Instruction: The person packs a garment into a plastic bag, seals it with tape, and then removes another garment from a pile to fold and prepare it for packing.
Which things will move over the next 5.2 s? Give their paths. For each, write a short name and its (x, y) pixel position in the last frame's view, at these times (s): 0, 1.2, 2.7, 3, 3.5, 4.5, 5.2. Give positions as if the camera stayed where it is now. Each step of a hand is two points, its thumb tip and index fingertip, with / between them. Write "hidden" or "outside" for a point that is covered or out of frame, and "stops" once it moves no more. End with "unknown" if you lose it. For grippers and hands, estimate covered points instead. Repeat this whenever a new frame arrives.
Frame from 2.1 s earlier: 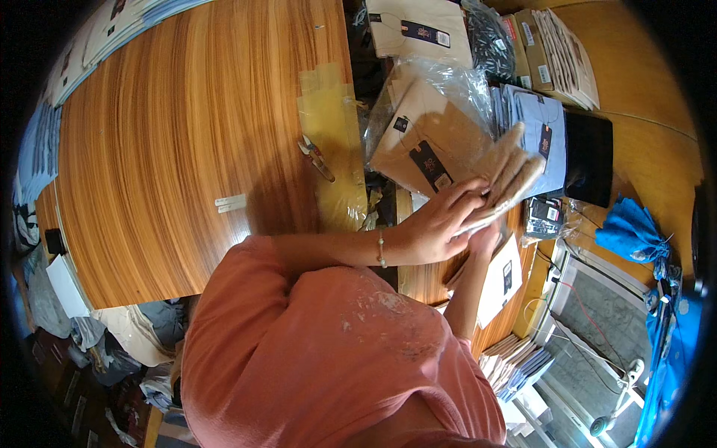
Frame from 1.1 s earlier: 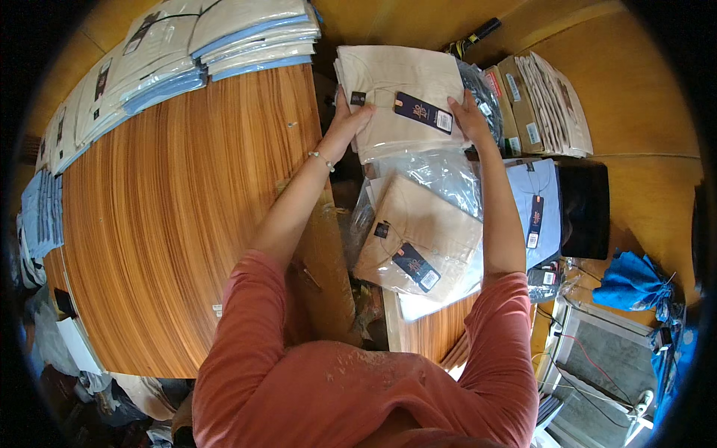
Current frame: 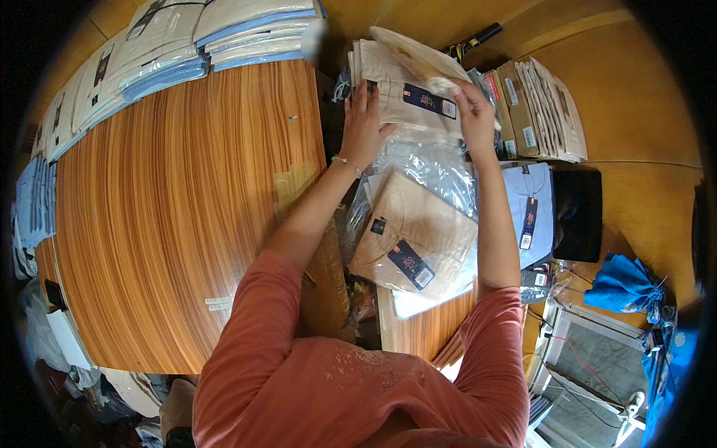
bunch of bagged cream shirts: (412, 81) (471, 64) (416, 80) (414, 87) (415, 91) (432, 62) (414, 73)
bagged cream shirt with navy tag: (412, 237) (412, 237) (412, 237) (412, 237) (412, 237) (394, 266) (390, 122)
left hand: (394, 125)/(374, 88) (366, 122)/(356, 102) (368, 122)/(365, 101) (364, 113)/(353, 96) (370, 87)/(353, 79) (391, 44)/(397, 46) (369, 53)/(374, 55)
right hand: (448, 93)/(448, 85) (497, 78)/(492, 74) (416, 122)/(412, 99) (430, 153)/(440, 132) (410, 299)/(401, 291) (427, 293)/(419, 279) (410, 114)/(406, 114)

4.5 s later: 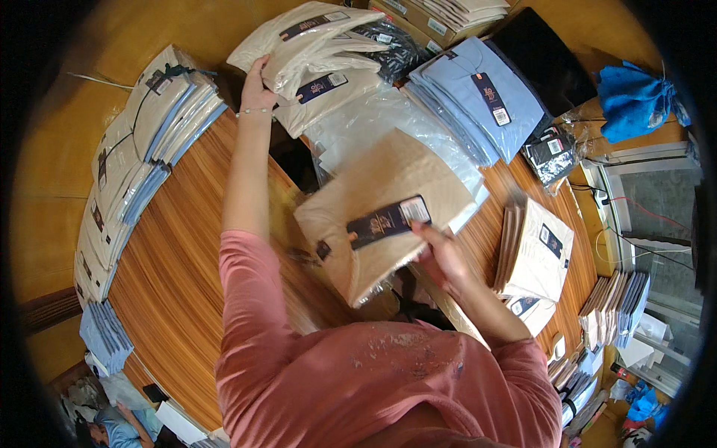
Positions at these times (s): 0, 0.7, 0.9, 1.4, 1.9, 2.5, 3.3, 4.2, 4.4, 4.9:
bunch of bagged cream shirts: (308, 40) (303, 59) (304, 58) (306, 67) (315, 77) (310, 74) (313, 70) stops
bagged cream shirt with navy tag: (383, 215) (329, 104) (338, 100) hidden hidden hidden hidden hidden hidden hidden
left hand: (267, 55)/(275, 52) (256, 75)/(266, 71) (268, 77)/(277, 78) (276, 79)/(260, 75) (271, 86)/(253, 81) (267, 89)/(272, 89) (255, 82)/(266, 78) (260, 87)/(270, 84) stops
right hand: (416, 222)/(407, 213) (331, 88)/(329, 91) (336, 94)/(334, 90) (372, 36)/(374, 47) (364, 56)/(378, 50) (359, 62)/(373, 53) (366, 49)/(378, 47) (379, 54)/(376, 59) (383, 55)/(377, 62) (376, 57)/(379, 66)

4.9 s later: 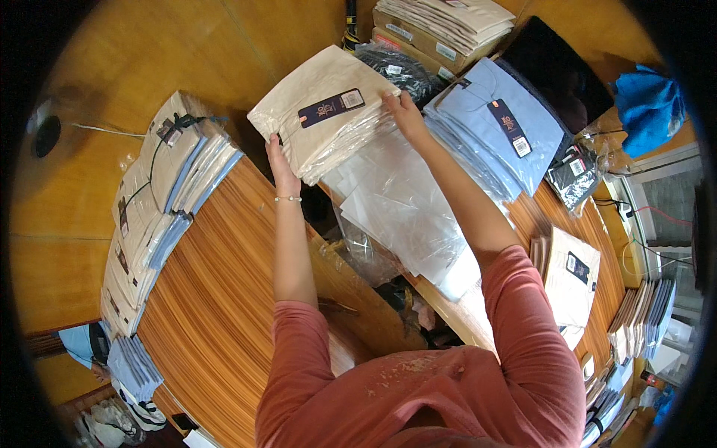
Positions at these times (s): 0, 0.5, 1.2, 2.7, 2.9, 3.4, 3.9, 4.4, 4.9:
bagged cream shirt with navy tag: (563, 343) (563, 343) (544, 344) (530, 348) (529, 342) (543, 353) stops
bagged cream shirt with navy tag: (571, 276) (571, 276) (577, 290) (597, 269) stops
blue fabric strip: hidden hidden hidden hidden hidden hidden (443, 329) (550, 320) (557, 294)
left hand: (274, 136)/(278, 129) (261, 130)/(264, 125) (541, 285)/(527, 262) (536, 352)/(552, 339) (506, 328)/(510, 320) (390, 274)/(386, 273) (442, 321)/(433, 318) (536, 326)/(531, 318) (541, 270)/(534, 268)
right hand: (384, 92)/(389, 100) (385, 224)/(391, 188) (542, 358)/(557, 350) (536, 347)/(552, 334) (541, 344)/(555, 331) (518, 360)/(515, 348) (434, 330)/(434, 299) (572, 349)/(566, 344) (584, 335)/(582, 337)

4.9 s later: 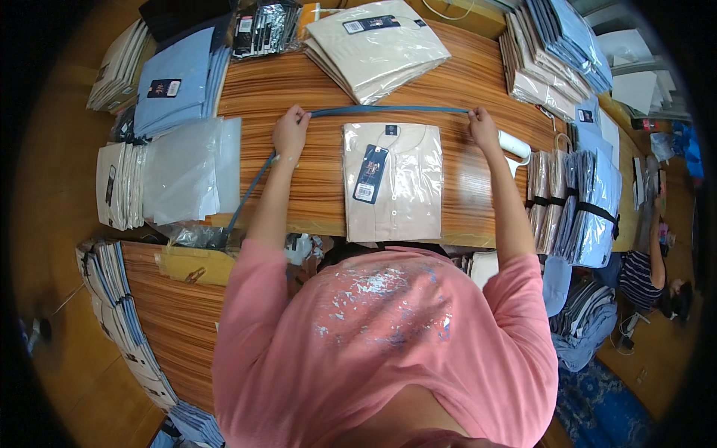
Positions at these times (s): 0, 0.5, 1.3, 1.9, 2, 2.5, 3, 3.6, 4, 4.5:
blue fabric strip: (370, 109) (328, 172) (311, 182) (302, 177) (301, 179) (292, 186) (291, 192) (305, 179) stops
small red-handled snips: (546, 113) (546, 113) (528, 106) (481, 120) (390, 167) (285, 224) (281, 221) (281, 210) (489, 102) hidden
left hand: (309, 113)/(302, 118) (309, 180)/(301, 183) (250, 214)/(249, 216) (232, 197)/(236, 200) (241, 198)/(244, 201) (249, 206)/(250, 209) (250, 209)/(252, 213) (249, 214)/(243, 207) (311, 196)/(292, 172) (359, 194)/(346, 166)
right hand: (469, 115)/(471, 118) (472, 175)/(480, 168) (527, 109)/(533, 103) (476, 117)/(475, 113) (396, 153)/(387, 156) (280, 195)/(276, 206) (279, 196)/(276, 207) (277, 186)/(272, 190) (480, 108)/(488, 94) (504, 96)/(518, 92)

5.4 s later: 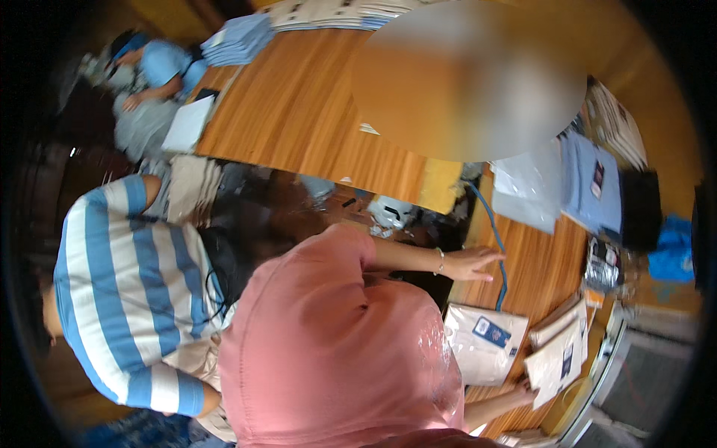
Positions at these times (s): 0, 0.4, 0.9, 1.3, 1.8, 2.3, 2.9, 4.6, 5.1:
bagged cream shirt with navy tag: (558, 363) (525, 428) outside (498, 436) (482, 346) (492, 358) (473, 353) hidden hidden
bagged cream shirt with navy tag: (556, 320) (556, 320) (556, 320) (556, 320) (556, 320) (541, 349) (532, 357) (471, 343) (472, 343)
left hand: (490, 281)/(503, 259) (507, 269)/(518, 260) (479, 314)/(499, 320) (520, 310)/(524, 310) (491, 314)/(504, 308) (510, 332)/(519, 323) (559, 326)/(555, 326) (492, 320)/(502, 317) (491, 315)/(510, 307)
right hand: (547, 385)/(543, 381) outside outside outside (509, 394)/(509, 393) (544, 379)/(542, 382) (533, 410)/(538, 397) (536, 392)/(537, 398) (559, 370)/(564, 369)

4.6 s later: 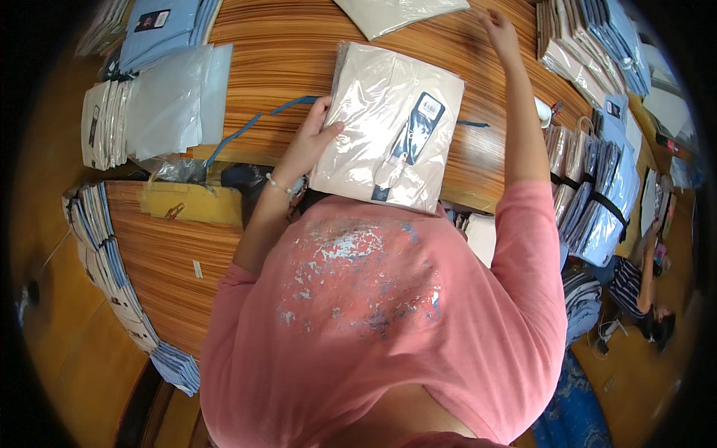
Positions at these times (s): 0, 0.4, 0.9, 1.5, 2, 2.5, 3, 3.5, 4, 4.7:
bagged cream shirt with navy tag: (390, 128) (391, 123) (378, 166) hidden hidden hidden hidden hidden hidden hidden
bagged cream shirt with navy tag: (398, 13) (393, 10) (448, 86) (396, 119) (397, 113) (399, 109) (401, 110) (397, 116) (397, 116) (394, 100)
left hand: (343, 124)/(341, 102) (338, 122)/(328, 92) (342, 116)/(343, 93) (350, 123)/(332, 76) (365, 98)/(346, 51) (386, 106)/(401, 79) (388, 107)/(402, 80) (394, 80)/(392, 43) (409, 16)/(402, 3) (403, 49)/(406, 41)
right hand: (477, 15)/(489, 12) outside (590, 8)/outside (446, 93)/(482, 81) (447, 96)/(481, 66) (395, 111)/(410, 79) (394, 110)/(408, 81) (422, 91)/(439, 65) (446, 51)/(462, 31) (409, 55)/(421, 43)

